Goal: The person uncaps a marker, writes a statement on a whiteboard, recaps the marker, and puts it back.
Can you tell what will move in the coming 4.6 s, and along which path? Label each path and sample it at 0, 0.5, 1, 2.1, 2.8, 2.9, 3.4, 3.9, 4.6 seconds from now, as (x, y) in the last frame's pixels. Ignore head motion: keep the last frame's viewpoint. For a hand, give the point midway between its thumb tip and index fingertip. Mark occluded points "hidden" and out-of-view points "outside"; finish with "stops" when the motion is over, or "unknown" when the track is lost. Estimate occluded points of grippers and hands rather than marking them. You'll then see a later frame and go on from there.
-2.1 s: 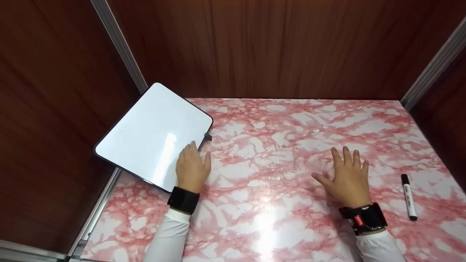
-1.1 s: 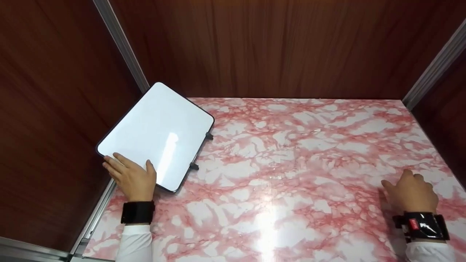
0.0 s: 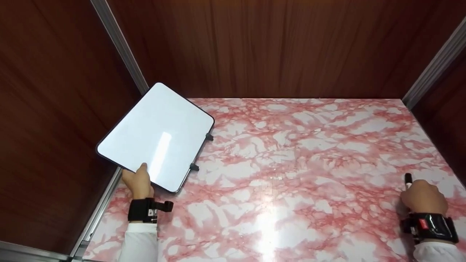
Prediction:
black-framed whiteboard: (157, 137) (158, 136) (181, 131) (265, 131) (294, 149) (296, 152) (297, 156) stops
white dry-erase marker: (409, 187) (403, 184) (386, 171) (339, 168) (313, 181) (310, 183) (302, 185) (300, 181) (296, 179)
black marker cap: (408, 178) (395, 175) (376, 160) (328, 157) (298, 173) (295, 177) (288, 179) stops
left hand: (140, 159) (141, 158) (160, 150) (230, 132) (253, 142) (254, 144) (251, 141) (268, 144) (285, 177)
right hand: (412, 193) (409, 188) (391, 170) (342, 167) (315, 180) (312, 183) (306, 184) (304, 180) (300, 178)

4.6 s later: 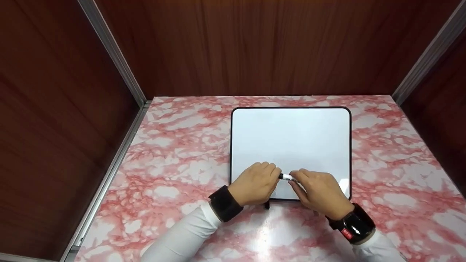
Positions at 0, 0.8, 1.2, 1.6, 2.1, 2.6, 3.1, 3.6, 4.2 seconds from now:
white dry-erase marker: (290, 178) (286, 181) (297, 178) (308, 171) (309, 167) (307, 169) (305, 165) (303, 166) (305, 162)
black marker cap: (280, 176) (277, 179) (257, 169) (232, 152) (216, 149) (212, 155) (212, 164) (211, 164) hidden
left hand: (279, 176) (276, 180) (257, 168) (234, 153) (219, 149) (216, 156) (214, 165) (213, 166) (216, 160)
right hand: (293, 177) (291, 182) (302, 179) (313, 171) (314, 167) (312, 171) (311, 167) (309, 165) (304, 169)

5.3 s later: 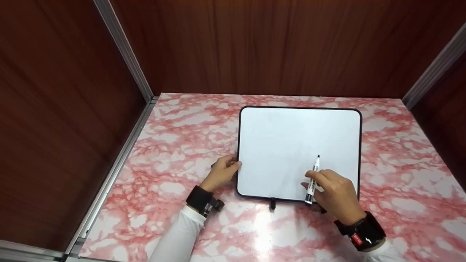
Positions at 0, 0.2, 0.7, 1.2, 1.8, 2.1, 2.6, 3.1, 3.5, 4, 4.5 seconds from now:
white dry-erase marker: (313, 180) (316, 180) (307, 173) (289, 164) (275, 147) (273, 141) (269, 138) (269, 139) (269, 139) (267, 145) (265, 152)
right hand: (308, 177) (307, 176) (300, 164) (280, 154) (268, 140) (266, 134) (264, 132) (264, 132) (264, 133) (261, 140) (260, 147)

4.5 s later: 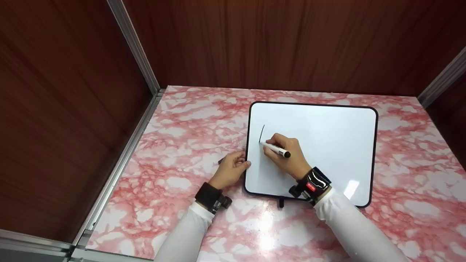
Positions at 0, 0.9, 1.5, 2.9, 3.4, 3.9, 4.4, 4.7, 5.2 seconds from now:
white dry-erase marker: (275, 149) (278, 143) (284, 143) (286, 137) (286, 142) (285, 148) (284, 149) (287, 147) (289, 147)
right hand: (270, 144) (273, 136) (279, 136) (281, 131) (280, 136) (280, 143) (279, 144) (282, 141) (284, 141)

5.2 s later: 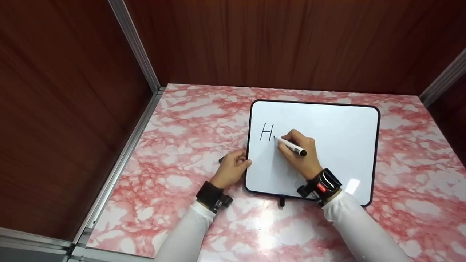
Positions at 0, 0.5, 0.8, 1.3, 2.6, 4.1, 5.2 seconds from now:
white dry-erase marker: (290, 146) (295, 145) (296, 143) (293, 142) (294, 149) (303, 138) (301, 147)
right hand: (285, 139) (290, 139) (291, 136) (287, 135) (287, 143) (297, 131) (295, 141)

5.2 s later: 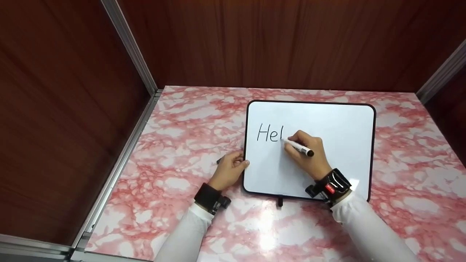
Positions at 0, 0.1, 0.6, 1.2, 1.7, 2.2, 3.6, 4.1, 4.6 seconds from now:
white dry-erase marker: (298, 147) (298, 147) (299, 149) (301, 148) (308, 139) (306, 139) (309, 149) (310, 147) (312, 144)
right hand: (292, 141) (292, 142) (293, 144) (295, 142) (302, 131) (301, 132) (303, 143) (305, 142) (306, 137)

